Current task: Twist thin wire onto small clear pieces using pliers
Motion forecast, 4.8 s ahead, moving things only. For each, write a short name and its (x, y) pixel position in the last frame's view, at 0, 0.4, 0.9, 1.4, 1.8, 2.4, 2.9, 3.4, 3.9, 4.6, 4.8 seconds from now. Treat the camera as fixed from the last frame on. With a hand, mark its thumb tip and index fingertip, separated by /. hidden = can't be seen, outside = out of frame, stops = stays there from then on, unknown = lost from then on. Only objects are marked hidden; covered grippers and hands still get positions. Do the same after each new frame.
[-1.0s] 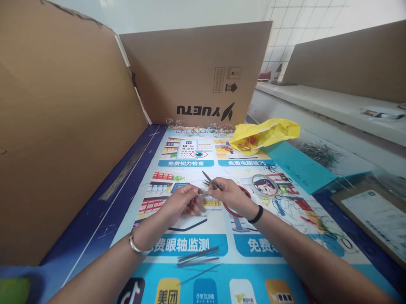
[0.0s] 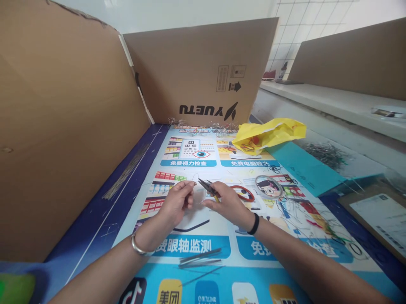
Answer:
small dark pliers with yellow grips: (210, 189) (211, 189) (217, 179) (215, 182) (215, 182) (215, 180) (211, 186) (211, 187) (211, 187) (212, 184) (212, 184)
small clear plastic piece: (198, 196) (199, 198) (206, 197) (205, 197) (205, 203) (205, 198) stops
left hand: (196, 183)/(194, 186) (199, 186)/(197, 189) (205, 195)/(200, 202) (205, 194)/(200, 199) (205, 192)/(202, 195) (206, 196)/(203, 195) (208, 200)/(203, 199) (209, 203)/(204, 201) (208, 203)/(207, 208) (209, 198)/(207, 205) (209, 198)/(209, 202)
right hand: (202, 202)/(211, 197) (204, 203)/(211, 197) (211, 189)/(215, 189) (211, 192)/(212, 194) (210, 191)/(213, 194) (211, 192)/(213, 193) (209, 198)/(211, 199) (208, 199)/(209, 201) (205, 197)/(207, 198) (206, 193)/(207, 195) (206, 193)/(207, 194)

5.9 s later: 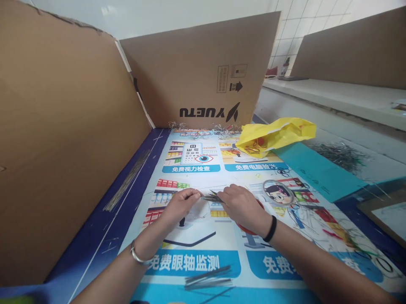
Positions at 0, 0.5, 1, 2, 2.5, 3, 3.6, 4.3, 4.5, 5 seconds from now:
right hand: (224, 199)/(222, 201) (224, 201)/(222, 203) (222, 203)/(220, 204) (217, 207)/(215, 206) (215, 209)/(213, 206) (215, 208)/(215, 207) (217, 207)/(216, 207) (218, 205)/(220, 207) (218, 206)/(220, 207) (215, 210)/(214, 210)

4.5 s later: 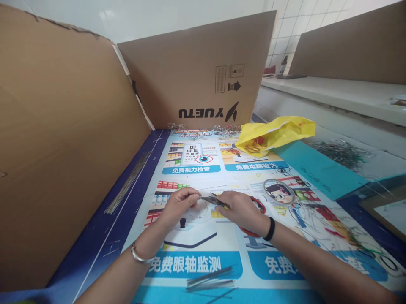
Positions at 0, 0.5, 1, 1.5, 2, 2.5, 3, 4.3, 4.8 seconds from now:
small dark pliers with yellow grips: (217, 202) (216, 205) (215, 211) (216, 210) (215, 207) (216, 206) (219, 199) stops
right hand: (218, 206)/(220, 208) (216, 211)/(215, 211) (216, 216)/(206, 211) (216, 216)/(209, 210) (217, 212)/(215, 211) (218, 211)/(216, 210) (219, 206)/(223, 210) (220, 203)/(220, 205) (220, 205)/(221, 206)

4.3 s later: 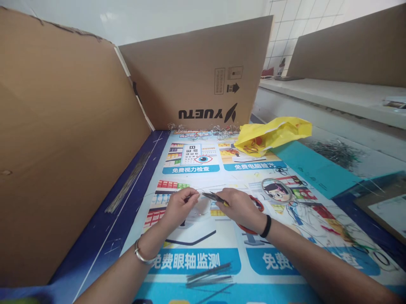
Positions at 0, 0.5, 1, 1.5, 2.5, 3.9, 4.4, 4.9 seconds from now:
small dark pliers with yellow grips: (216, 198) (217, 198) (218, 196) (218, 199) (214, 201) (215, 200) (209, 204) (209, 207)
small clear plastic piece: (200, 202) (201, 201) (201, 199) (200, 204) (199, 224) (196, 223) (198, 225) (197, 227)
left hand: (198, 195)/(199, 198) (198, 196)/(199, 199) (200, 197)/(199, 192) (198, 196)/(198, 197) (199, 217)/(196, 221) (192, 214)/(196, 213) (198, 219)/(198, 219) (198, 216)/(197, 222)
right hand: (219, 202)/(219, 204) (219, 203)/(220, 205) (221, 202)/(223, 206) (219, 207)/(221, 209) (206, 214)/(209, 213) (208, 212)/(210, 211) (204, 220)/(206, 216) (202, 224)/(205, 221)

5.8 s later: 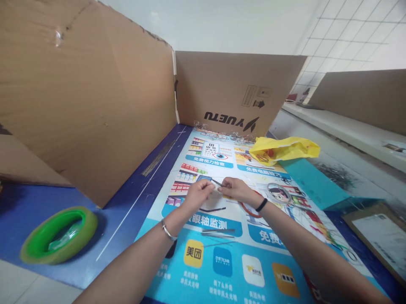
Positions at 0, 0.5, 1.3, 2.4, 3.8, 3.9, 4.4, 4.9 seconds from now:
small dark pliers with yellow grips: (219, 185) (207, 178) (204, 178) (212, 184) (214, 186) (220, 183) (222, 191) (224, 194)
small clear plastic piece: (214, 194) (182, 171) (183, 173) (200, 184) (198, 181) (200, 182) (215, 193) (213, 194)
bunch of short thin wires: hidden hidden hidden (210, 179) hidden hidden (228, 184) (233, 184)
left hand: (214, 185)/(213, 190) (181, 166)/(181, 171) (181, 166)/(181, 170) (202, 175)/(200, 178) (199, 173)/(197, 176) (203, 176)/(200, 180) (216, 186)/(214, 190) (212, 185)/(208, 191)
right hand: (219, 189)/(224, 190) (207, 183)/(212, 183) (208, 180)/(211, 180) (214, 187)/(217, 186) (220, 187)/(221, 189) (226, 186)/(227, 187) (227, 195)/(228, 195) (223, 201)/(224, 203)

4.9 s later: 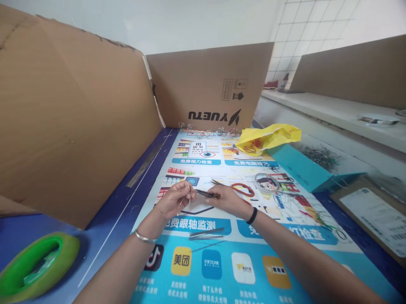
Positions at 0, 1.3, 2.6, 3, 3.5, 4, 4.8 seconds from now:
small dark pliers with yellow grips: (208, 194) (215, 184) (213, 186) (213, 187) (209, 189) (207, 191) (206, 192)
left hand: (190, 188)/(188, 194) (194, 186)/(193, 190) (195, 189)/(197, 193) (197, 190)/(197, 193) (194, 189)/(194, 191) (198, 191)/(197, 195) (199, 192)/(197, 196)
right hand: (207, 201)/(209, 203) (214, 188)/(213, 188) (211, 190)/(211, 190) (211, 190)/(211, 190) (213, 191)/(212, 189) stops

